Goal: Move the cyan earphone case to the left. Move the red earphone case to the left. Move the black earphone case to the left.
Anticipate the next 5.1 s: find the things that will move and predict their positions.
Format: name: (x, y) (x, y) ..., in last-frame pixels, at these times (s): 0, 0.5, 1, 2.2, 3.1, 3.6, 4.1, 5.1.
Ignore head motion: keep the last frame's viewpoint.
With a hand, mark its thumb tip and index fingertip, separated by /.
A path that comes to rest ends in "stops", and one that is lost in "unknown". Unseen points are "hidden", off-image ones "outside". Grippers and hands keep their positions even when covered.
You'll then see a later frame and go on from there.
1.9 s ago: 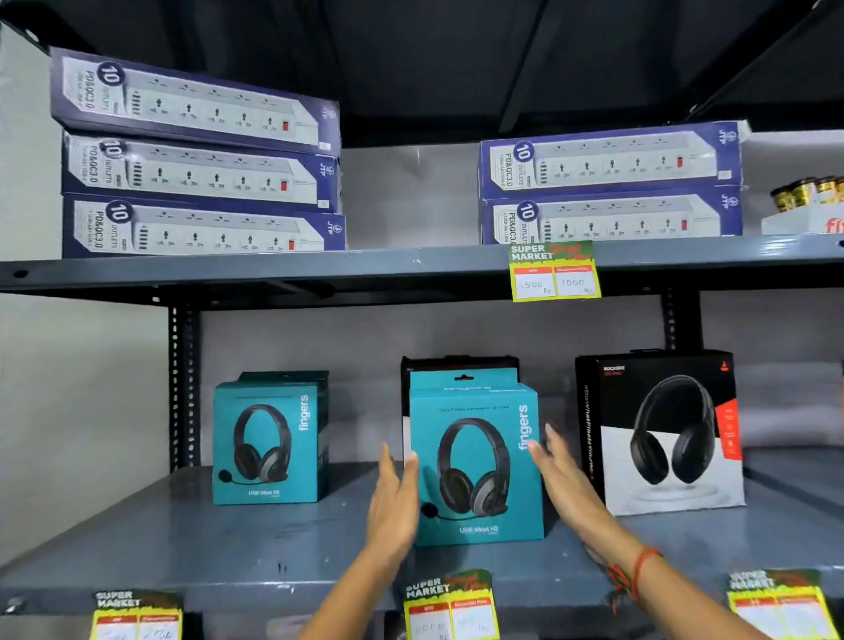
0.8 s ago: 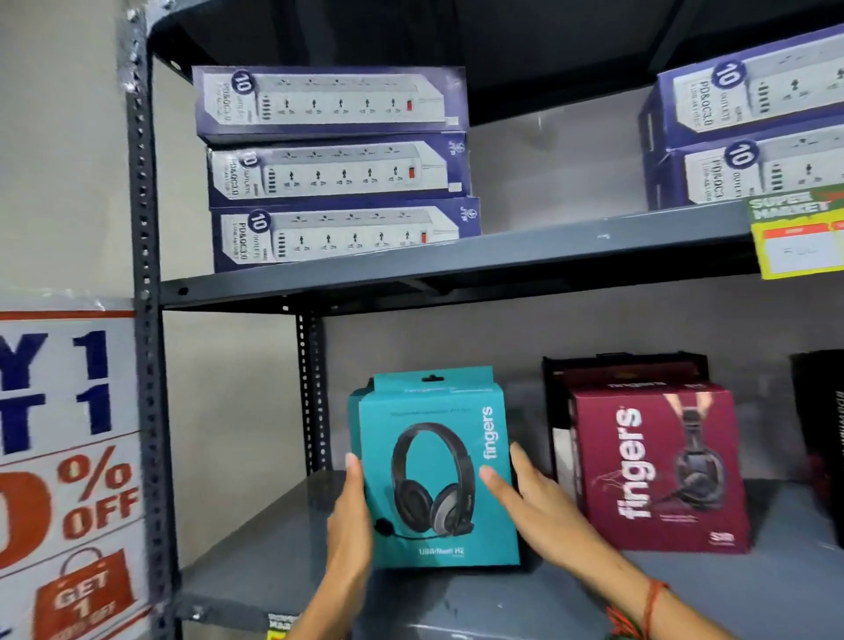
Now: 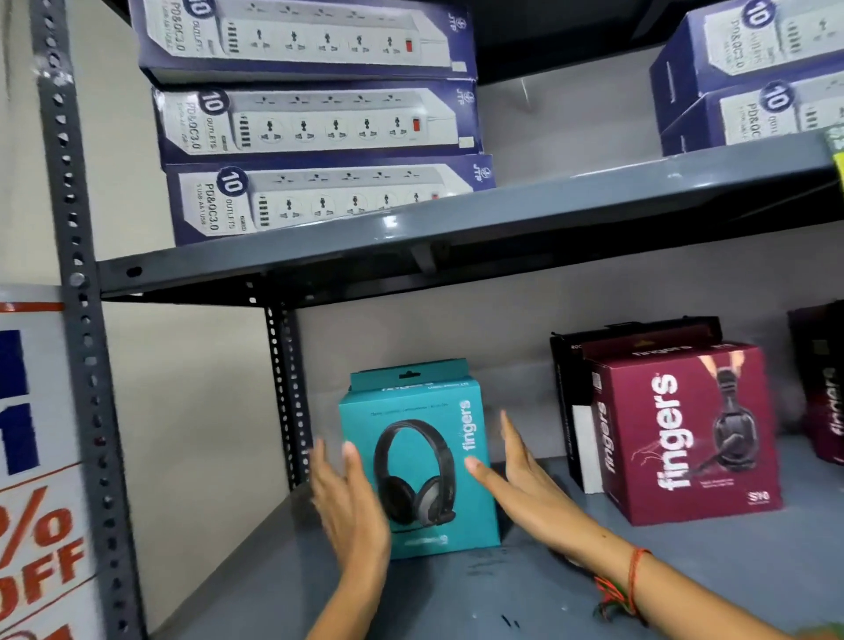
maroon Fingers headset box: (691, 433) (691, 433) (701, 431) (495, 472) stops
black and white Rockerz headphone box: outside outside outside outside outside outside (835, 398) (741, 408)
left hand: (352, 436)/(326, 425) (609, 379)/(582, 387) (641, 372)/(631, 409) (626, 434)/(543, 369) outside/(841, 367) outside (747, 375)/(672, 381) (714, 349)/(629, 313)
right hand: (471, 451)/(505, 398) (751, 360)/(803, 328) (802, 366)/(749, 383) (695, 410)/(687, 367) outside outside outside outside/(830, 289)

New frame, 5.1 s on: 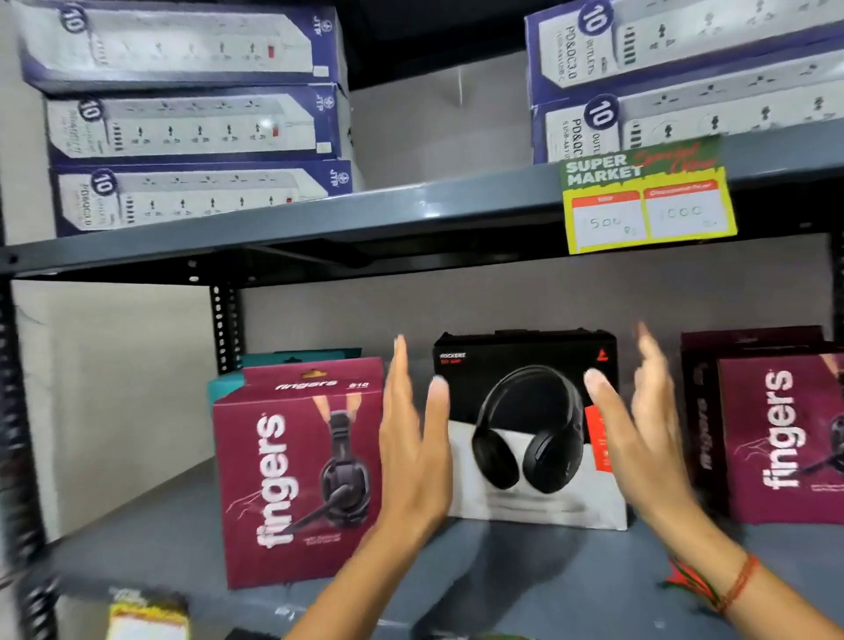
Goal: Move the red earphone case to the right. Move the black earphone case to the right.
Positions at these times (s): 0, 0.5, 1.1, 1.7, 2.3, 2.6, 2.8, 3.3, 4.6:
maroon Fingers headset box: (301, 482) (304, 481) (404, 453) outside outside outside outside outside (816, 470)
left hand: (437, 373)/(396, 329) (202, 450)/(234, 449) (255, 386)/(332, 390) (804, 420)/(742, 383) (828, 457)/(762, 408) outside/(748, 466) outside/(760, 469) outside/(769, 478) (487, 507)/(467, 451)
right hand: (592, 380)/(631, 321) (359, 458)/(392, 430) (504, 389)/(479, 412) outside outside outside outside outside (562, 478)/(561, 448)

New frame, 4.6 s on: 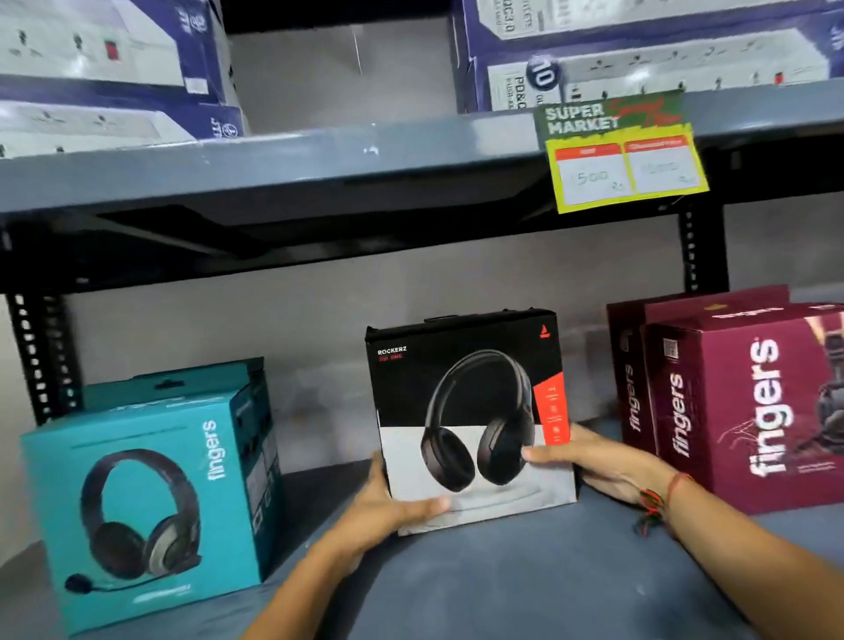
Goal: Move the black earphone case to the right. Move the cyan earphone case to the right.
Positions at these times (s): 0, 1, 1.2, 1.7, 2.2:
teal Fingers headset box: (145, 508) (145, 508) (145, 508) (241, 485) (259, 476)
left hand: (449, 515)/(409, 456) (423, 487)/(353, 419) (275, 475)/(150, 400) (121, 591)/(114, 515) (144, 578)/(158, 526)
right hand: (521, 465)/(507, 433) (527, 406)/(589, 343) (416, 435)/(475, 321) (178, 566)/(243, 450) (190, 549)/(223, 480)

